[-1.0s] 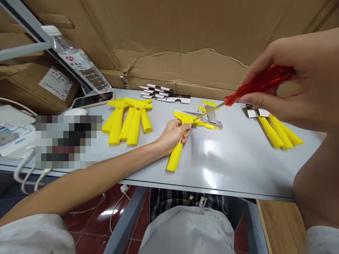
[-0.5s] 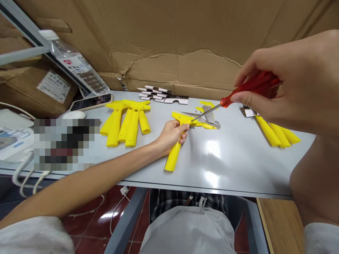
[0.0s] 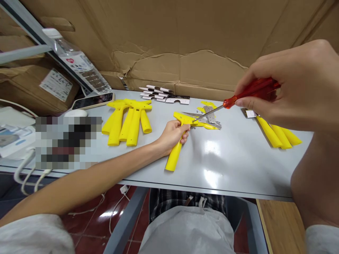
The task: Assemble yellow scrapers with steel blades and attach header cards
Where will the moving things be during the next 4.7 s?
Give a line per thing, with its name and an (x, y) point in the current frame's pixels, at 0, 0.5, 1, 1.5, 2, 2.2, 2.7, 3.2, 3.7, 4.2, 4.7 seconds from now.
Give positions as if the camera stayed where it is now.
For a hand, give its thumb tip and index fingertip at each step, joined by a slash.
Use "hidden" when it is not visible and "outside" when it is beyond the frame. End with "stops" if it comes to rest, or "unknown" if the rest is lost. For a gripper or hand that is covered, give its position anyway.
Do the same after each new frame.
yellow scraper with steel blade: (179, 140) (179, 139) (181, 137) (196, 142) (205, 149) stops
red-handled screwdriver: hidden (263, 88) (253, 129) (240, 129) (240, 131) (227, 119) stops
left hand: (192, 127)/(187, 128) (193, 127)/(191, 129) (197, 128)/(195, 125) (197, 140)/(201, 124) (198, 129)/(195, 141) (186, 121)/(185, 135) (186, 115)/(188, 126) (189, 124)/(191, 126) (188, 126)/(192, 126) (194, 131)/(195, 128) (193, 132)/(195, 124)
right hand: (236, 104)/(237, 100) (272, 93)/(275, 88) (253, 128)/(255, 127) (240, 132)/(243, 131) (238, 128)/(239, 126) (227, 121)/(227, 119) (224, 123)/(217, 121) (224, 123)/(218, 124) (224, 124)/(219, 125) (224, 124)/(221, 125) (220, 127)/(217, 128)

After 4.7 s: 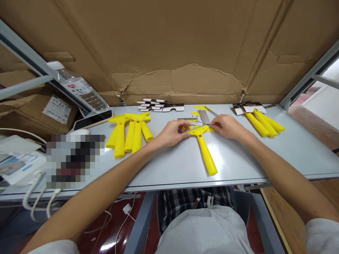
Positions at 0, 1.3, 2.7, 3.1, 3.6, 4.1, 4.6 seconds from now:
yellow scraper with steel blade: (204, 148) (198, 131) (198, 145) (199, 148) stops
left hand: (191, 134)/(192, 127) (194, 125)/(192, 124) (201, 134)/(199, 129) (203, 136)/(201, 132) stops
right hand: (214, 126)/(212, 128) (196, 141)/(195, 143) (203, 123)/(205, 124) (202, 126)/(202, 127) (201, 130)/(201, 130) (202, 129)/(202, 130) (203, 126)/(203, 129)

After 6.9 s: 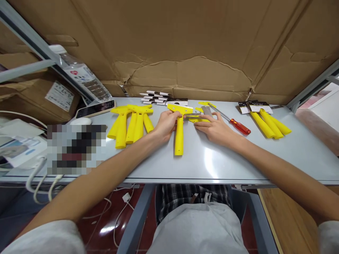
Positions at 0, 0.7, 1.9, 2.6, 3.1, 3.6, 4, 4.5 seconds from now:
yellow scraper with steel blade: (180, 128) (189, 135) (189, 131) (187, 131) (188, 131) (186, 130) (188, 133) (188, 135)
left hand: (183, 116)/(181, 115) (199, 121)/(197, 121) (198, 133)/(203, 120) (199, 122)/(199, 112) (197, 125)/(196, 114) (193, 124)/(193, 114) (198, 126)/(195, 118) (197, 126)/(193, 119)
right hand: (205, 129)/(193, 129) (210, 120)/(206, 116) (209, 116)/(207, 120) (209, 120)/(210, 116) (208, 119)/(211, 114) (205, 129)/(201, 131) stops

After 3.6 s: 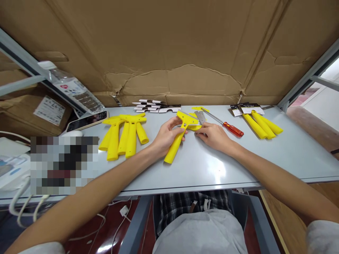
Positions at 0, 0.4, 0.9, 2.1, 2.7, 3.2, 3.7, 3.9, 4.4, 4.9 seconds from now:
yellow scraper with steel blade: (179, 137) (181, 139) (181, 141) (191, 152) (190, 152) (189, 152) (183, 141) stops
red-handled screwdriver: (224, 124) (224, 124) (224, 124) (224, 124) (224, 124) (224, 124) (224, 124) (224, 124) (226, 124) (231, 107)
left hand: (186, 130)/(185, 120) (190, 132)/(188, 123) (189, 132)/(186, 125) (200, 140)/(196, 132) (200, 140)/(196, 133) (199, 140)/(197, 133) (188, 131)/(186, 125) stops
right hand: (199, 134)/(195, 136) (201, 134)/(197, 136) (199, 134)/(196, 137) (192, 127)/(194, 129) (191, 128)/(194, 130) (192, 128)/(195, 130) (214, 115)/(215, 117) (223, 119)/(226, 121) (227, 128)/(227, 125) (233, 108)/(240, 105)

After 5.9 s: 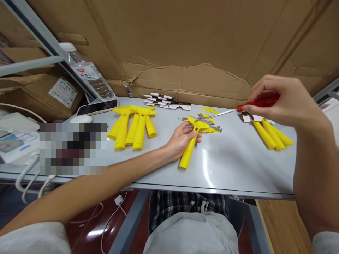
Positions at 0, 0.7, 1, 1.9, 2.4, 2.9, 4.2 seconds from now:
red-handled screwdriver: (240, 109) (247, 90) (235, 92) (229, 94) (227, 95) (227, 94) (224, 94)
right hand: (244, 110)/(253, 106) (230, 96)/(238, 91) (230, 100)/(232, 87) (229, 100)/(239, 88) (233, 94)/(241, 86) (229, 92)/(237, 85) (231, 100)/(233, 75)

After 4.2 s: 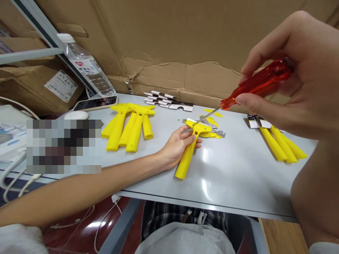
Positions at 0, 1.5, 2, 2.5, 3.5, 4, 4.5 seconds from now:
red-handled screwdriver: (236, 97) (245, 91) (247, 89) (247, 90) (239, 100) stops
right hand: (240, 104)/(246, 72) (240, 77)/(260, 74) (255, 67)/(270, 67) (255, 66)/(273, 68) (238, 107)/(252, 85) unknown

